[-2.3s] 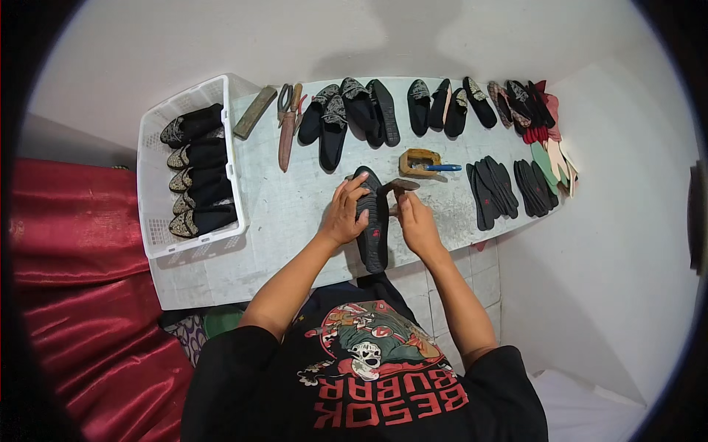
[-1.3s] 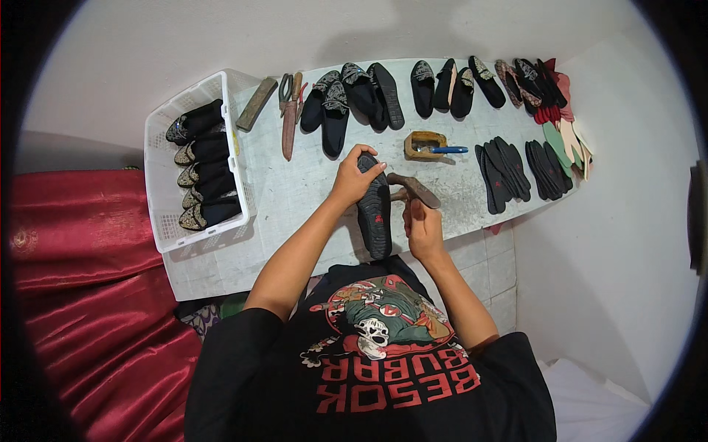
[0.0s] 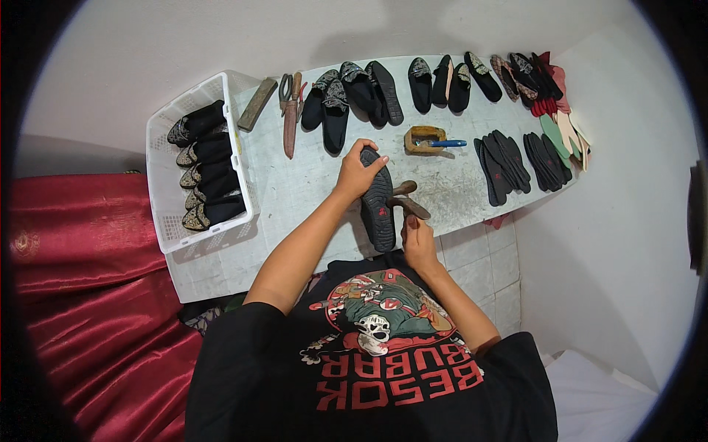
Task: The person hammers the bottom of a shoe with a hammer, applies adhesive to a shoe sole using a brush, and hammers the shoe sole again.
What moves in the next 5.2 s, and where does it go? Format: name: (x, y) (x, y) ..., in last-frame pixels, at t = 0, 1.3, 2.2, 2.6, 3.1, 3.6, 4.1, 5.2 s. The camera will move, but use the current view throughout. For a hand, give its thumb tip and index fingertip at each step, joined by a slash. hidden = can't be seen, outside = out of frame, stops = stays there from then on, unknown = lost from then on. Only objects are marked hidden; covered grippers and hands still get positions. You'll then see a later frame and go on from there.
hammer with wooden handle: (410, 212) (419, 231) (407, 223) (397, 220) (386, 203) (390, 201) (398, 220) (395, 218)
left hand: (387, 160)/(376, 152) (378, 215)/(349, 176) (383, 223)/(352, 182) (386, 235)/(354, 194) (387, 236)/(356, 191) (373, 165)/(368, 142) (372, 171)/(364, 152) (381, 226)/(363, 167)
right hand: (407, 219)/(402, 211) (420, 232)/(406, 227) (407, 228)/(399, 221) (396, 226)/(391, 226) (387, 211)/(384, 201) (388, 206)/(385, 205) (399, 229)/(394, 225) (396, 224)/(396, 218)

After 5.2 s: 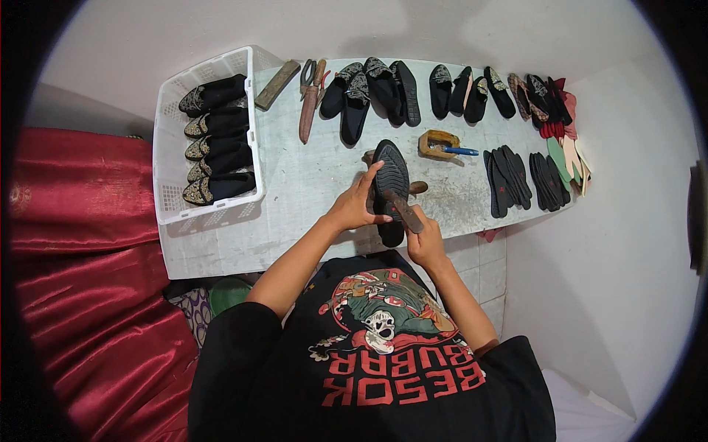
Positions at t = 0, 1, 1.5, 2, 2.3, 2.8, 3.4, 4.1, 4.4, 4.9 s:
hammer with wooden handle: (406, 215) (406, 202) (402, 199) (399, 191) (402, 187) (389, 176) (391, 165) (389, 154) (399, 151) (414, 151)
left hand: (390, 222)/(380, 162) (391, 222)/(378, 160) (392, 221)/(378, 159) (391, 220)/(372, 158) (391, 218)/(367, 156) (392, 218)/(369, 156) (394, 220)/(367, 155) (392, 220)/(366, 156) (394, 221)/(368, 157) (387, 219)/(377, 157)
right hand: (407, 221)/(406, 215) (404, 207)/(403, 202) (401, 204)/(402, 200) (401, 197)/(403, 197) (400, 193)/(403, 192) (391, 179)/(398, 182) (392, 170)/(396, 176) (394, 155)/(397, 162) (407, 150)/(404, 155) (413, 155)/(410, 162)

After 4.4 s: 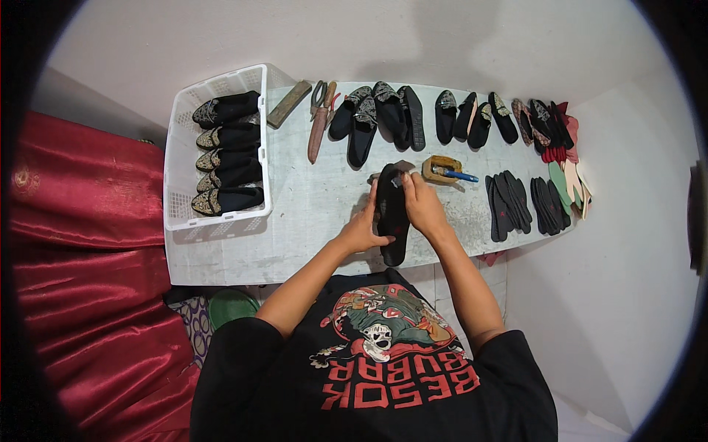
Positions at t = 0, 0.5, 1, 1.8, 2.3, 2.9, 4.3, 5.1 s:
hammer with wooden handle: (403, 175) (417, 176) (413, 176) (402, 185) (418, 188) (404, 194) (412, 214) (402, 220)
left hand: (395, 242)/(373, 179) (389, 240)/(382, 180) (391, 237)/(392, 176) (388, 226)/(388, 168) stops
right hand: (410, 174)/(408, 179) (416, 180)/(413, 186) (413, 181)/(412, 185) (405, 190)/(407, 196) (418, 192)/(414, 194) (406, 203)/(407, 204) (412, 222)/(411, 212) (405, 228)/(404, 223)

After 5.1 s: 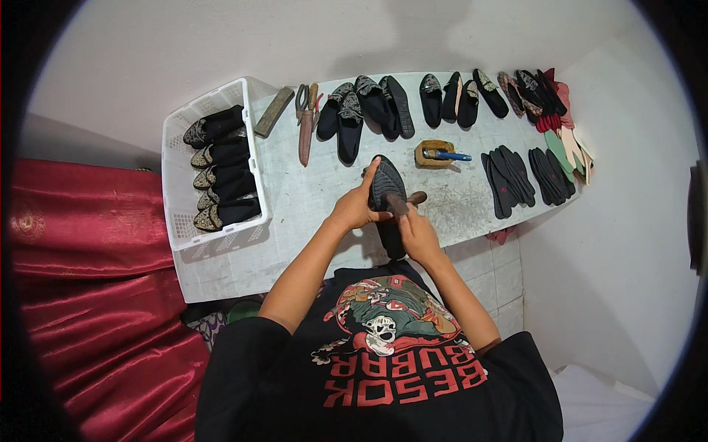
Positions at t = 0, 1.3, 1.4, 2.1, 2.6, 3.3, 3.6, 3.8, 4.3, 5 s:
black loafer with gold patterned toe: (388, 208) (389, 209) (390, 207) (385, 209) (377, 211) (386, 208) (387, 206) (383, 191) (351, 156) (397, 177)
hammer with wooden handle: (398, 209) (426, 209) (444, 209) (436, 200) (435, 205) (439, 210) stops
left hand: (388, 217)/(376, 158) (379, 192)/(378, 157) (378, 194)/(378, 159) (373, 192)/(371, 156) (353, 221)/(334, 213) (393, 255)/(384, 236) (394, 253)/(388, 236) (384, 238)/(380, 224) (346, 203)/(332, 190) (353, 204)/(350, 173)
right hand: (403, 216)/(402, 211) (419, 215)/(414, 222) (444, 210)/(437, 217) (432, 207)/(440, 196) (429, 215)/(436, 198) (388, 172)/(387, 151) (381, 175)/(374, 153) (381, 151)/(379, 132) (361, 109)/(362, 95) (456, 168)/(458, 161)

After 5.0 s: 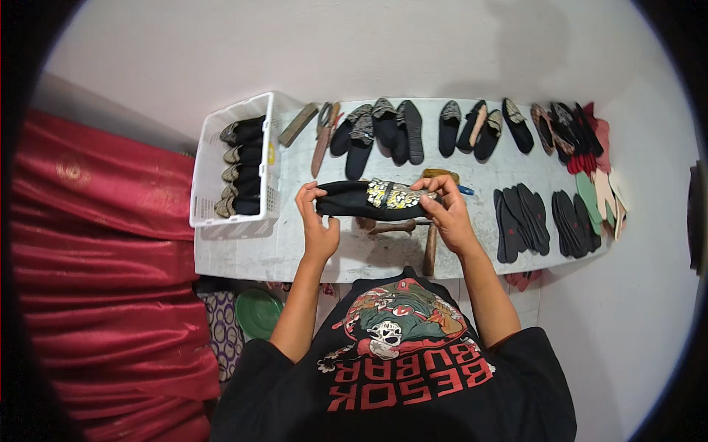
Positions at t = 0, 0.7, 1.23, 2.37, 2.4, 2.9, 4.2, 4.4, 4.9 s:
black loafer with gold patterned toe: (374, 200) (375, 214) (360, 208) (303, 237) (301, 234) (307, 177) (277, 216) (276, 215) (252, 187)
left hand: (328, 218)/(325, 189) (303, 195)/(320, 178) (288, 187)/(306, 182) (257, 229)/(260, 223) (256, 228)/(258, 221) (284, 216)/(278, 206) (240, 188)/(249, 182) (241, 187)/(247, 180) (223, 174)/(222, 169)
right hand: (422, 198)/(430, 191) (421, 232)/(422, 215) (402, 227)/(408, 197) (333, 245)/(329, 220) (331, 240)/(327, 217) (315, 139)/(321, 133) (255, 206)/(266, 186) (252, 202)/(264, 187) (252, 198)/(263, 188)

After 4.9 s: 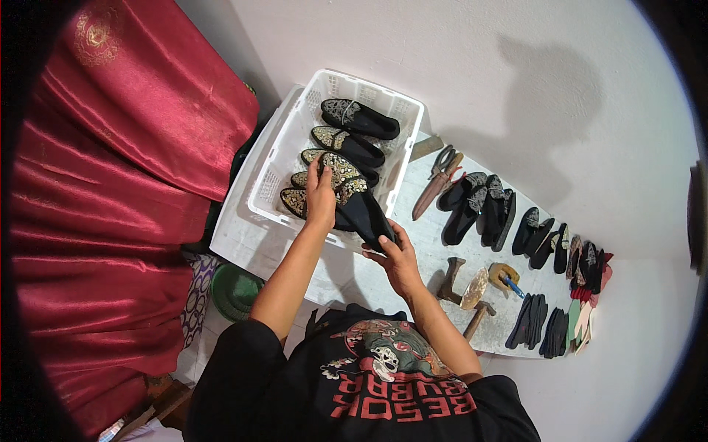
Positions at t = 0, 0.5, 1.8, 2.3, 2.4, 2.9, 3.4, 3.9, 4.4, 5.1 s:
black loafer with gold patterned toe: (354, 200) (351, 144) (345, 145) (337, 141) (346, 142) (364, 153) stops
left hand: (327, 167)/(321, 155) (318, 126)/(317, 123) (312, 134)/(309, 135) (311, 124)/(305, 130) (326, 126)/(315, 131) (395, 202)/(404, 188) (488, 323)/(491, 316) (496, 321)/(500, 313) (469, 322)/(478, 313) (500, 315)/(502, 309)
right hand: (381, 236)/(382, 219) (388, 145)/(385, 145) (369, 171)/(373, 161) (406, 265)/(399, 258) (413, 269)/(406, 261) (435, 299)/(426, 289) (476, 335)/(466, 327) (479, 334)/(472, 325) (463, 332)/(457, 325) (534, 284)/(535, 276)

